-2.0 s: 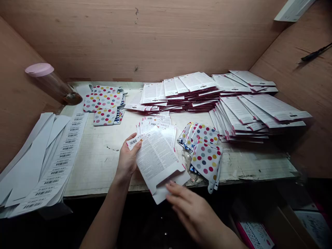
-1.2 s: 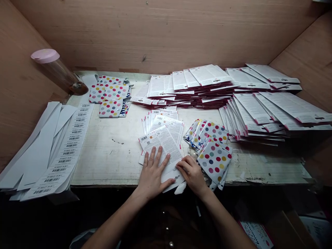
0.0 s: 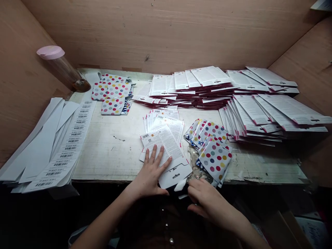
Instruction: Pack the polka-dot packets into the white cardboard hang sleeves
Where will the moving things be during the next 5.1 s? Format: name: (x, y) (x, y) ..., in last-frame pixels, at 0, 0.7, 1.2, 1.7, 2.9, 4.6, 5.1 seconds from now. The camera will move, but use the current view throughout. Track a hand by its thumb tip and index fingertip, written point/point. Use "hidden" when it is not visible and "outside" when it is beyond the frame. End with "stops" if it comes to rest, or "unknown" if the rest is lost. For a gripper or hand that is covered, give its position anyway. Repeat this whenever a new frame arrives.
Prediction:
white cardboard hang sleeve: (166, 155) (164, 152) (167, 156) (166, 153) (201, 85) (215, 73) (215, 73)
white cardboard hang sleeve: hidden hidden hidden hidden (159, 135) (153, 163) (151, 151)
polka-dot packet: (216, 160) (216, 160) (216, 160) (216, 160) (216, 160) (216, 160) (212, 134)
left hand: (170, 194)/(172, 158) (154, 185)/(162, 180) (155, 183)/(163, 181) (154, 182)/(161, 179) (144, 163)/(150, 166) unknown
right hand: (186, 200)/(191, 200) (176, 182)/(171, 176) (170, 194)/(170, 173) (174, 186)/(171, 172) (215, 103)/(205, 92) (180, 168)/(168, 169) (199, 144)/(216, 136)

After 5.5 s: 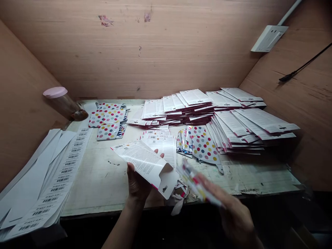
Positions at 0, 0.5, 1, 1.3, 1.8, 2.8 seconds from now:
white cardboard hang sleeve: (147, 165) (149, 167) (154, 178) (158, 169) stops
left hand: (127, 161)/(145, 147) (137, 170)/(157, 154) (145, 172)/(165, 166) (155, 172)/(142, 159) (161, 201)/(163, 182) (157, 195)/(157, 190)
right hand: (213, 196)/(205, 179) (173, 202)/(167, 181) unknown

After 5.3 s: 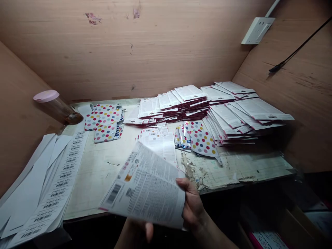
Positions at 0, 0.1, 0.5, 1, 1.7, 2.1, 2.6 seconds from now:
white cardboard hang sleeve: (148, 190) (143, 193) (136, 177) (142, 172) (135, 175) (142, 177) (159, 181)
polka-dot packet: (202, 140) (202, 140) (199, 137) (195, 182) (173, 192) (173, 199) hidden
right hand: (176, 180)/(164, 178) (175, 182)/(160, 185) (193, 151)/(201, 139) (208, 181)/(196, 168) (191, 200)/(175, 186) (183, 217)/(172, 192) (169, 214)/(156, 201)

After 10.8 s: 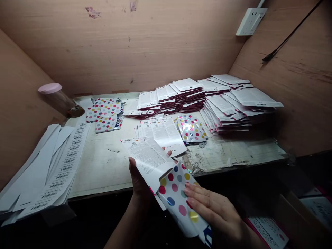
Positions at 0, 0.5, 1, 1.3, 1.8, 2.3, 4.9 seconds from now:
white cardboard hang sleeve: (150, 164) (151, 167) (161, 169) (151, 172) (164, 159) (166, 160) hidden
polka-dot packet: (181, 199) (190, 208) hidden hidden hidden hidden hidden
left hand: (131, 158)/(159, 147) (128, 158)/(164, 149) (156, 173)/(171, 157) (142, 169)/(166, 158) (160, 163)/(150, 150) (175, 191)/(174, 172) unknown
right hand: (205, 216)/(192, 201) (210, 220)/(198, 197) (174, 196)/(167, 179) (172, 190)/(162, 180) (185, 171)/(180, 164) (179, 163)/(180, 165) unknown

